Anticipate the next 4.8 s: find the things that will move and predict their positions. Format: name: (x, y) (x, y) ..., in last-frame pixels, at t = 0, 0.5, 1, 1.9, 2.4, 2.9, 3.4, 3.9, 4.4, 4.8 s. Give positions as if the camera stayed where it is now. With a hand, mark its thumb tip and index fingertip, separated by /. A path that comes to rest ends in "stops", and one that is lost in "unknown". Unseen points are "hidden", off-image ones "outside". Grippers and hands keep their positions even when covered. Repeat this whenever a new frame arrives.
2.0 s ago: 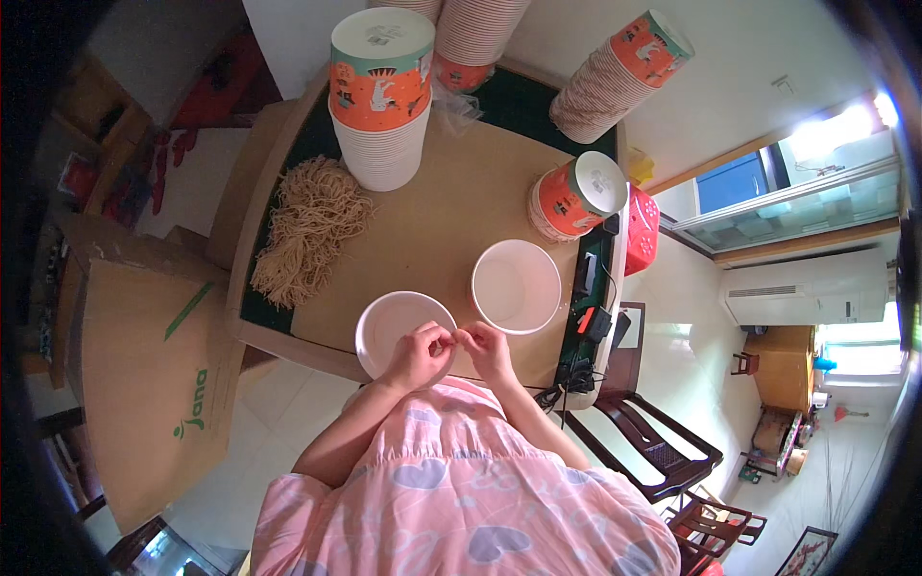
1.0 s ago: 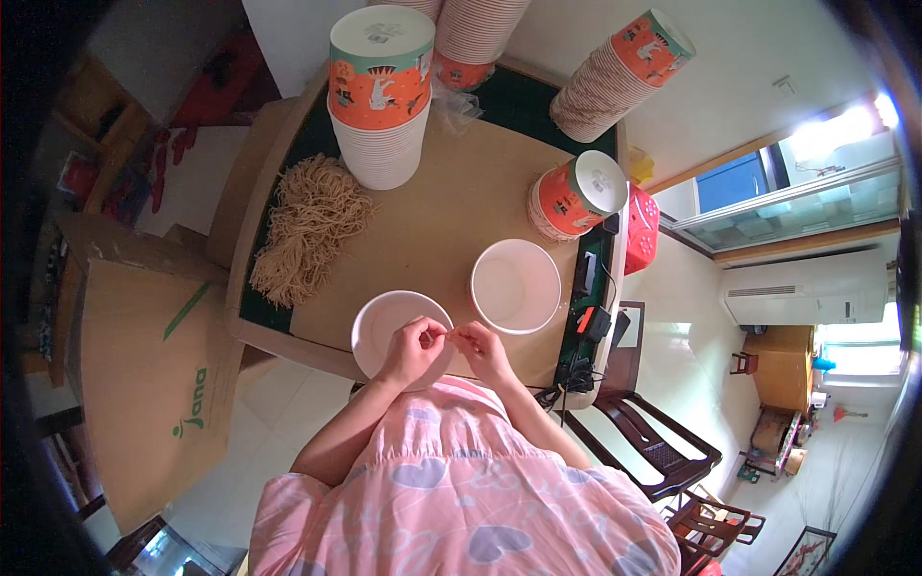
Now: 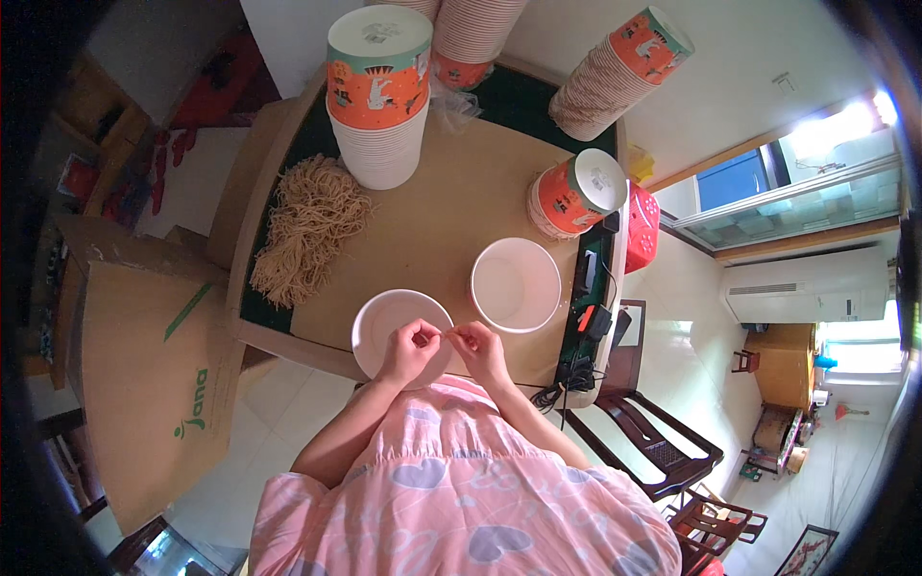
left hand: (437, 338)/(436, 336) (434, 336)/(435, 333) (435, 341)/(436, 335) (431, 333)/(433, 339) (429, 329)/(429, 336) (428, 333)/(431, 338) (433, 341)/(434, 346) (440, 338)/(442, 343) (446, 345)/(451, 353) (447, 348)/(453, 357)

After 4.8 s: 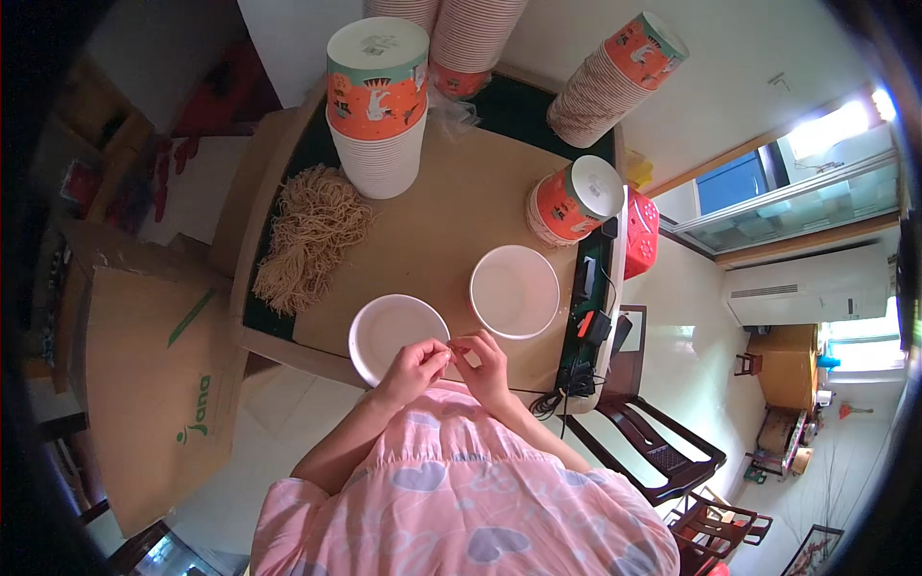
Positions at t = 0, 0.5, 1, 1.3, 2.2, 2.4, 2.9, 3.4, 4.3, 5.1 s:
orange and green paper bucket: (399, 341) (399, 340) (392, 336) (413, 309) (428, 308) (430, 308) (440, 294) (434, 295) (414, 283) (416, 301)
piece of tan twine: (451, 350) (455, 358) (456, 346) (421, 298) (407, 341) (423, 356) (434, 344) (435, 334) (438, 320) (458, 331)
left hand: (447, 354)/(452, 362) (458, 376)/(459, 384) (444, 364)/(456, 353) (403, 341)/(409, 310) (384, 329)/(392, 311) (393, 349)/(397, 333) (412, 344)/(412, 328) (403, 335)/(401, 323) (427, 324)/(432, 310) (451, 328)/(453, 323)
right hand: (454, 354)/(455, 342) (453, 353)/(454, 347) (455, 329)/(452, 328) (443, 265)/(445, 264) (433, 368)/(426, 365) (461, 363)/(455, 354) (485, 348)/(478, 336) (464, 369)/(463, 359) (450, 327)/(449, 321) (465, 331)/(464, 327)

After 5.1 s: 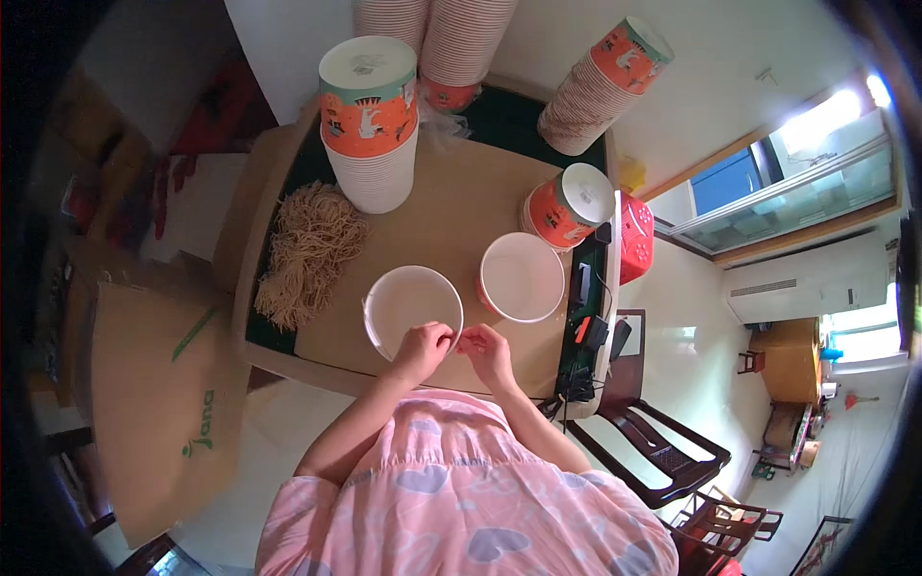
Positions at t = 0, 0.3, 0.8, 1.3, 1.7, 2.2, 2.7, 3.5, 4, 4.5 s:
orange and green paper bucket: (413, 312) (426, 319) (431, 328) (428, 326) (433, 337) (432, 338) (430, 339) (427, 337) (416, 338) (416, 339)
piece of tan twine: (455, 341) (467, 351) (456, 347) (459, 346) (472, 342) (475, 342) (472, 345) (468, 337) (469, 343) (469, 344)
left hand: (449, 338)/(450, 334) (457, 343)/(456, 341) (452, 342)/(456, 346) (461, 332)/(460, 345) (467, 343)/(469, 347) (470, 330)/(467, 336) (470, 332)/(470, 342) (462, 336)/(459, 342) (465, 352)/(466, 349) (463, 354)/(463, 352)
right hand: (462, 341)/(461, 337) (478, 345)/(475, 342) (464, 352)/(462, 340) (464, 351)/(468, 345) (478, 344)/(478, 336) (479, 350)/(482, 346) (481, 350)/(482, 345) (474, 344)/(476, 338) (471, 340)/(473, 341) (474, 341)/(483, 335)

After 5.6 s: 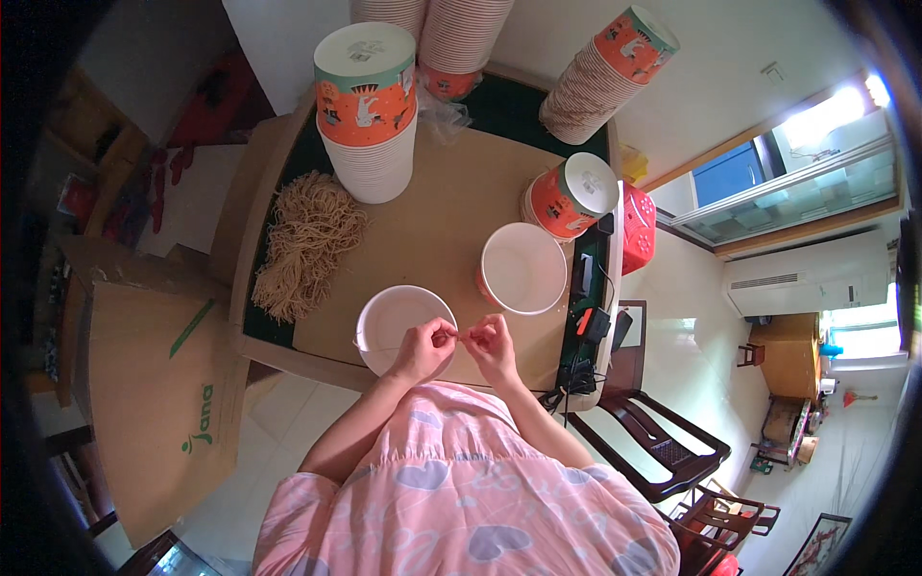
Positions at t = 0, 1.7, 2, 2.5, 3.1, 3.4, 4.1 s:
piece of tan twine: (458, 334) (435, 337) stops
left hand: (454, 336)/(452, 333) (429, 337)/(428, 336) (428, 337)/(427, 334) (438, 339)/(436, 337) (435, 339)/(433, 333) (431, 342)/(428, 335) (434, 335)/(430, 340)
right hand: (465, 337)/(480, 327) (448, 341)/(449, 334) (447, 342)/(448, 339) (447, 341)/(449, 338) (444, 340)/(441, 328) stops

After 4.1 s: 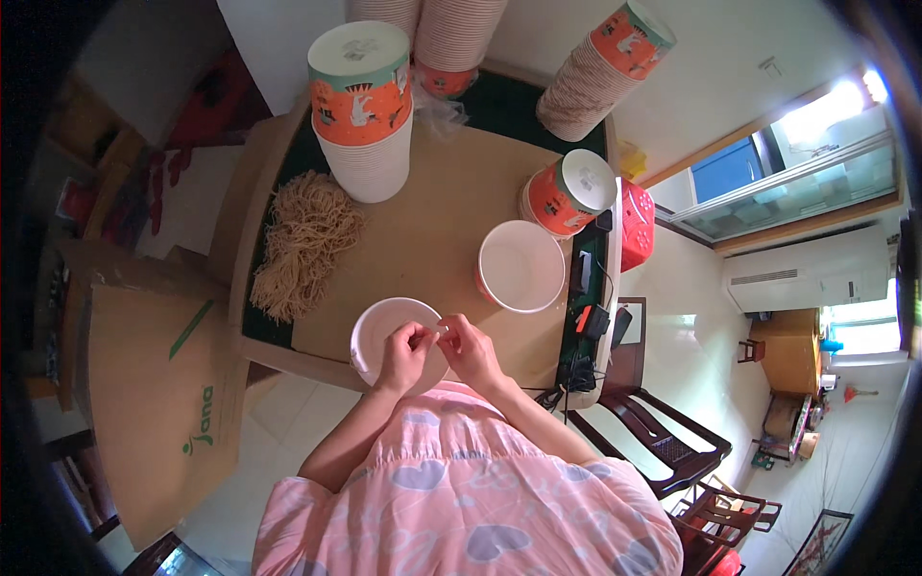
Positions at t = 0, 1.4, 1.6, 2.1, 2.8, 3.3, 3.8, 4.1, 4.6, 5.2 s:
orange and green paper bucket: (401, 346) (413, 345) (408, 348) (416, 349) (421, 354) (604, 190) (607, 175) (580, 186) stops
orange and green paper bucket: (520, 266) (520, 266) (520, 266) (520, 266) (520, 266) (520, 266) (520, 266) (520, 266) (520, 266) (450, 292)
piece of tan twine: (438, 331) (429, 313) (419, 310) (386, 309) (414, 285) (605, 177) (574, 175) (528, 196) hidden hidden
left hand: (432, 334)/(428, 339) (404, 312)/(405, 315) (379, 291)/(380, 296) (390, 311)/(395, 313) (400, 279)/(406, 283) (588, 147)/(588, 141) (570, 158)/(570, 155) (519, 201)/(522, 192) (425, 281)/(428, 274) (311, 263)/(310, 263)
right hand: (442, 340)/(445, 324) (458, 332)/(460, 327) (453, 331)/(456, 325) (462, 329)/(457, 331) (465, 342)/(457, 335) (649, 237)/(658, 225) (638, 205)/(641, 196) (617, 213)/(617, 209) (576, 249)/(580, 232) (489, 309)/(500, 289)

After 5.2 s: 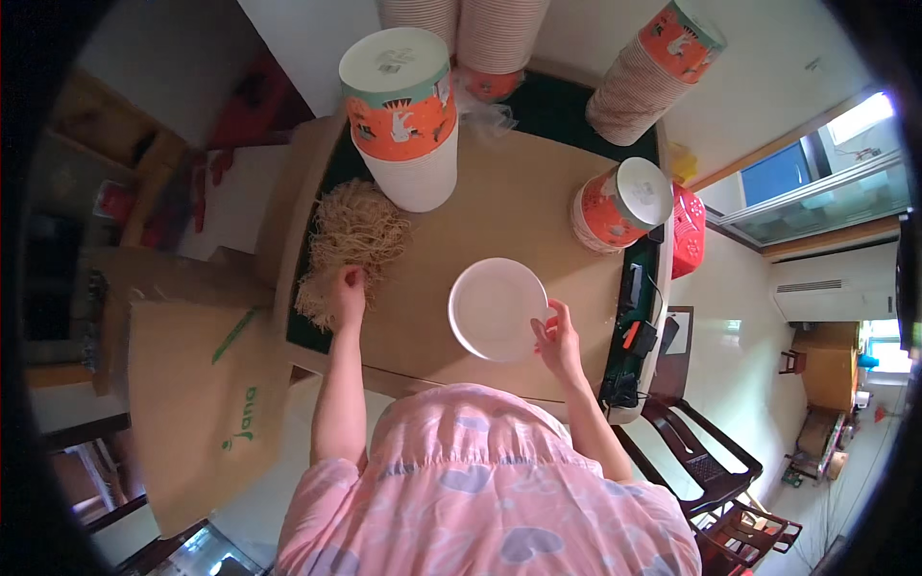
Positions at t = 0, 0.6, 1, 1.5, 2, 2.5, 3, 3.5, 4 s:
orange and green paper bucket: (498, 310) (500, 309) (500, 309) (500, 309) (500, 309) (475, 313) (473, 306) (477, 313) (465, 320)
piece of tan twine: hidden (362, 239) (288, 249) (473, 368) (538, 354) (518, 364) (498, 336) stops
left hand: (358, 272)/(357, 271) (348, 232)/(345, 233) (318, 281)/(320, 282) (481, 393)/(477, 391) (536, 349)/(532, 348) (484, 365)/(488, 348) (482, 339)/(488, 325) (477, 339)/(483, 327) (488, 337)/(492, 326)
right hand: (537, 325)/(549, 304) (566, 341)/(576, 320) (525, 350)/(517, 342) (512, 353)/(496, 357) (547, 355)/(536, 354) (536, 352)/(533, 350) (509, 342)/(501, 340) (499, 342)/(496, 338) (499, 343)/(498, 338)

